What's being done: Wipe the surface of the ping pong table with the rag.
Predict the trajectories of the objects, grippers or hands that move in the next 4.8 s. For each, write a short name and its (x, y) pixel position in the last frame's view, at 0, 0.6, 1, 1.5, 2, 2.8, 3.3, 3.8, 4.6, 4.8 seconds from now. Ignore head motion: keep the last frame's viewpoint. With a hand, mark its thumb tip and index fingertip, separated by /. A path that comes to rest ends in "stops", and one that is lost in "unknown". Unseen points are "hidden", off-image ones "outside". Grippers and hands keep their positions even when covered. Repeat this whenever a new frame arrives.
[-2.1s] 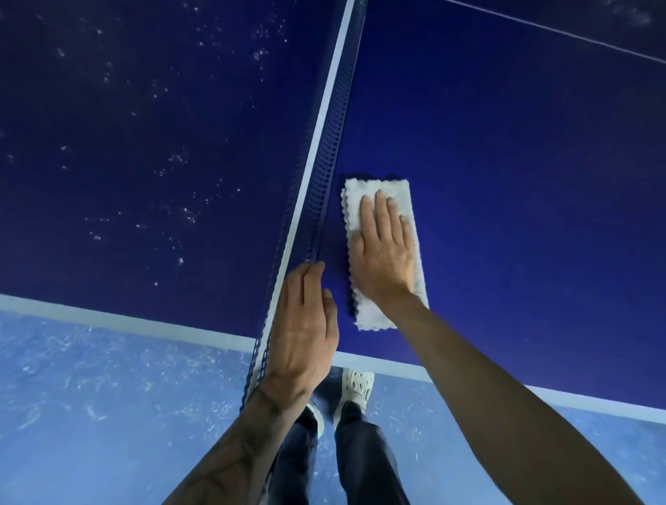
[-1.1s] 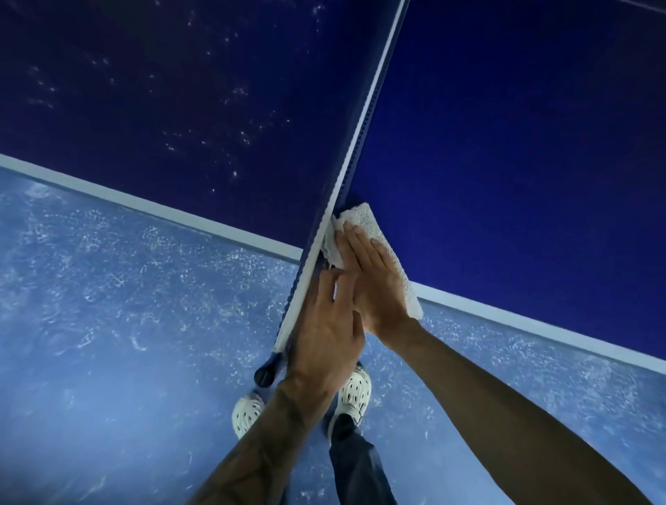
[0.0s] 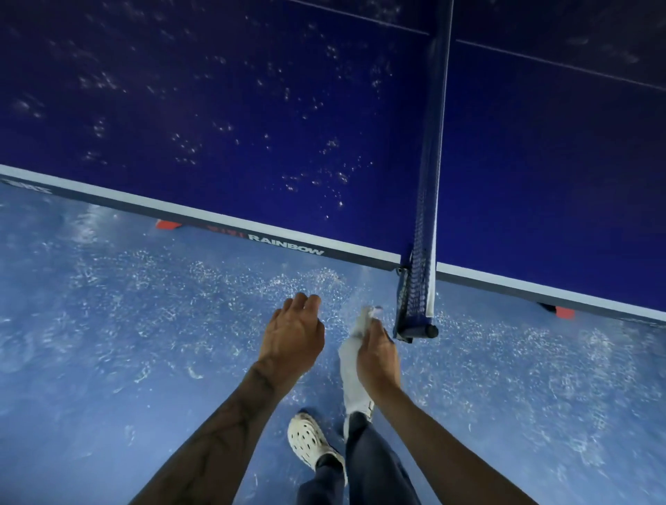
white rag with scalloped edges: (355, 361) (361, 171) (386, 115) (415, 93) (424, 55) (411, 45) (407, 47) (405, 56) (410, 61) (414, 65)
left hand: (315, 315)/(316, 297) (330, 164)/(331, 152) (347, 101)/(351, 92) (355, 78)/(358, 69) (367, 64)/(371, 51) (361, 65)/(361, 56) stops
right hand: (370, 329)/(366, 323) (371, 151)/(369, 151) (403, 97)/(398, 100) (440, 69)/(443, 67) (427, 42)/(439, 21) (399, 39)/(413, 26) (410, 58)/(428, 37) (416, 35)/(417, 51) (416, 57)/(436, 43) (427, 56)/(441, 44)

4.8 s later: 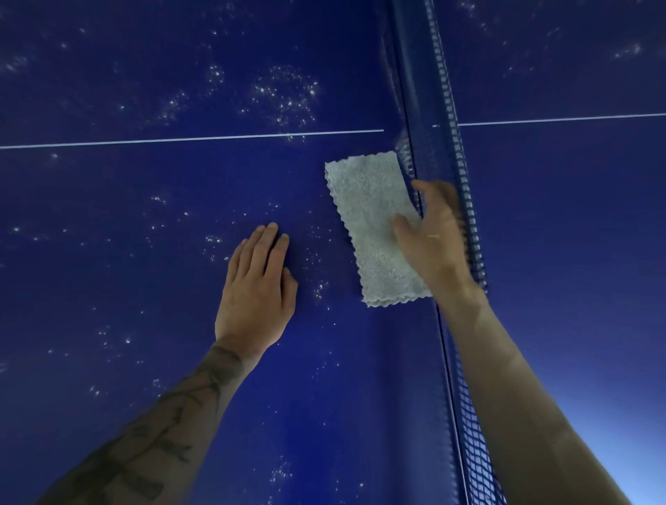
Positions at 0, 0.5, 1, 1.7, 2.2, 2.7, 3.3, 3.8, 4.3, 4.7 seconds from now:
white rag with scalloped edges: (379, 229) (387, 224) (394, 202) (370, 203) (385, 205) (385, 204) (345, 253) (377, 279) (398, 283) (391, 313)
left hand: (279, 265)/(276, 235) (280, 265)/(275, 235) (279, 265)/(275, 236) (279, 264)/(275, 235) (279, 265)/(275, 236) (279, 265)/(275, 236) (276, 266)/(272, 234) (277, 268)/(275, 236) (260, 323)/(251, 288) (260, 332)/(247, 294)
right hand: (399, 214)/(418, 178) (365, 187)/(382, 158) (376, 165)/(379, 144) (343, 174)/(350, 137) (360, 173)/(377, 139) (360, 168)/(382, 135) (311, 230)/(319, 191) (349, 252)/(356, 213) (375, 250)/(393, 214) (364, 282)/(379, 243)

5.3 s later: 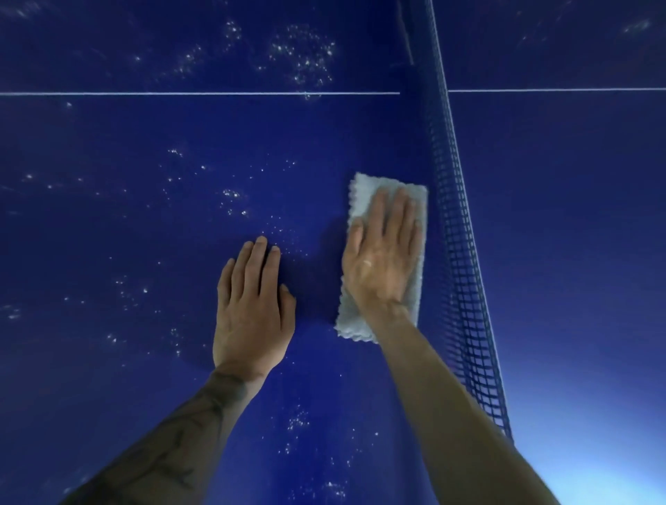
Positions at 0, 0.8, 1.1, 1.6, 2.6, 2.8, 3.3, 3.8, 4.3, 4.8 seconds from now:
white rag with scalloped edges: (382, 257) (415, 308) (407, 358) (417, 368) (429, 385) (365, 443) (356, 480) outside outside outside
left hand: (277, 285)/(265, 249) (273, 321)/(266, 283) (268, 382)/(257, 341) (266, 386)/(256, 342) (265, 387)/(257, 345) (265, 389)/(256, 348) (240, 478)/(223, 429) (238, 479)/(222, 431) (239, 481)/(224, 437) outside/(228, 481)
right hand: (359, 220)/(387, 190) (396, 269)/(424, 237) (374, 325)/(391, 281) (386, 335)/(406, 293) (409, 349)/(438, 314) (331, 413)/(343, 363) (316, 456)/(324, 401) (349, 482)/(359, 428) outside/(352, 456) outside/(373, 482)

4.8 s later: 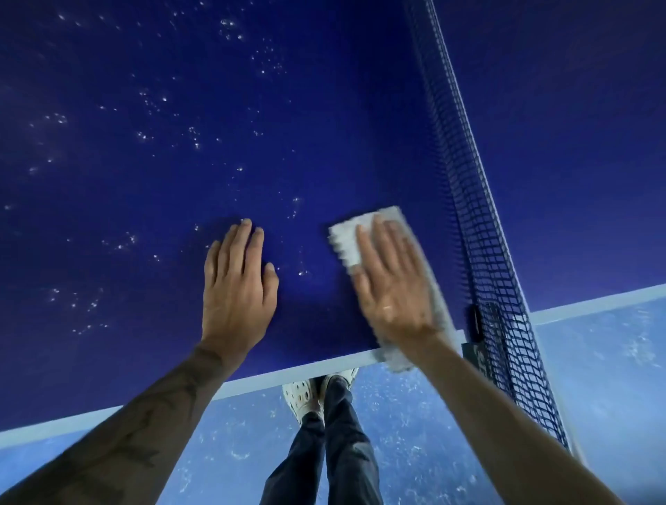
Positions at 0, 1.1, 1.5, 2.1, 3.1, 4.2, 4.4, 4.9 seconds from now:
white rag with scalloped edges: (394, 287) (408, 292) (365, 310) (308, 281) (283, 223) (252, 204) (299, 160) (300, 120)
left hand: (261, 262)/(249, 231) (257, 277)/(252, 244) (256, 277)/(251, 244) (149, 245)/(143, 216) (144, 246)/(143, 213) (157, 159)/(141, 132) stops
right hand: (359, 264)/(368, 222) (380, 267)/(401, 230) (336, 293)/(348, 250) (286, 249)/(313, 215) (261, 192)/(290, 162) (221, 186)/(226, 146) (273, 134)/(289, 100) (274, 92)/(294, 60)

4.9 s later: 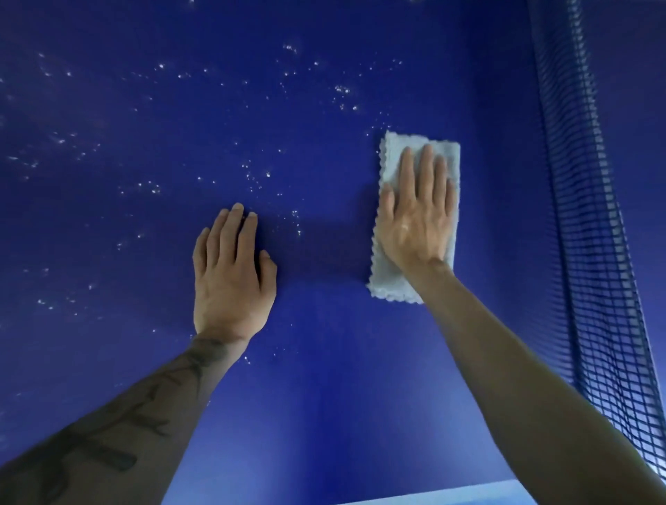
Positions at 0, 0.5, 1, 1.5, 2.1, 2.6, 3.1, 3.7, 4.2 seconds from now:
white rag with scalloped edges: (415, 217) (405, 191) (404, 160) (395, 140) (346, 124) (347, 129) (341, 143) (351, 90) (305, 68)
left hand: (255, 251)/(241, 214) (255, 249)/(241, 214) (256, 247)/(242, 212) (254, 246)/(241, 213) (255, 249)/(242, 214) (255, 250)/(242, 215) (256, 250)/(243, 215) (197, 222)/(180, 188) (197, 221)/(186, 188)
right hand: (393, 185)/(419, 150) (381, 157)/(406, 122) (378, 128)/(404, 92) (366, 109)/(391, 74) (313, 104)/(319, 63) (311, 111)/(315, 70) (306, 124)/(307, 84) (319, 54)/(339, 17) (270, 35)/outside

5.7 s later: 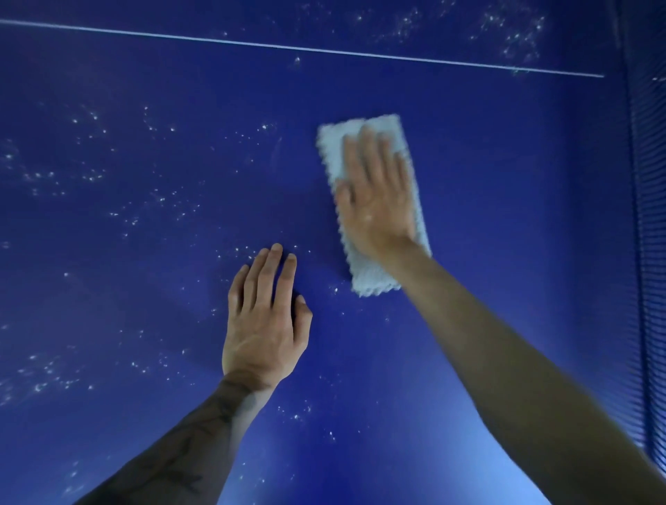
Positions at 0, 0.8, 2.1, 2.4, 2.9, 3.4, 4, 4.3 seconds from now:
white rag with scalloped edges: (374, 204) (415, 264) (389, 388) (345, 371) (342, 417) (330, 445) (343, 500) (330, 470)
left hand: (291, 292)/(280, 256) (292, 293)/(281, 255) (256, 373)/(242, 332) (253, 376)/(244, 333) (247, 396)/(238, 355) (222, 475)/(210, 430) stops
right hand: (343, 179)/(353, 135) (391, 233)/(410, 193) (359, 362)/(371, 313) (314, 347)/(328, 297) (308, 395)/(320, 344) (293, 428)/(302, 373) (305, 480)/(308, 427) (298, 446)/(321, 394)

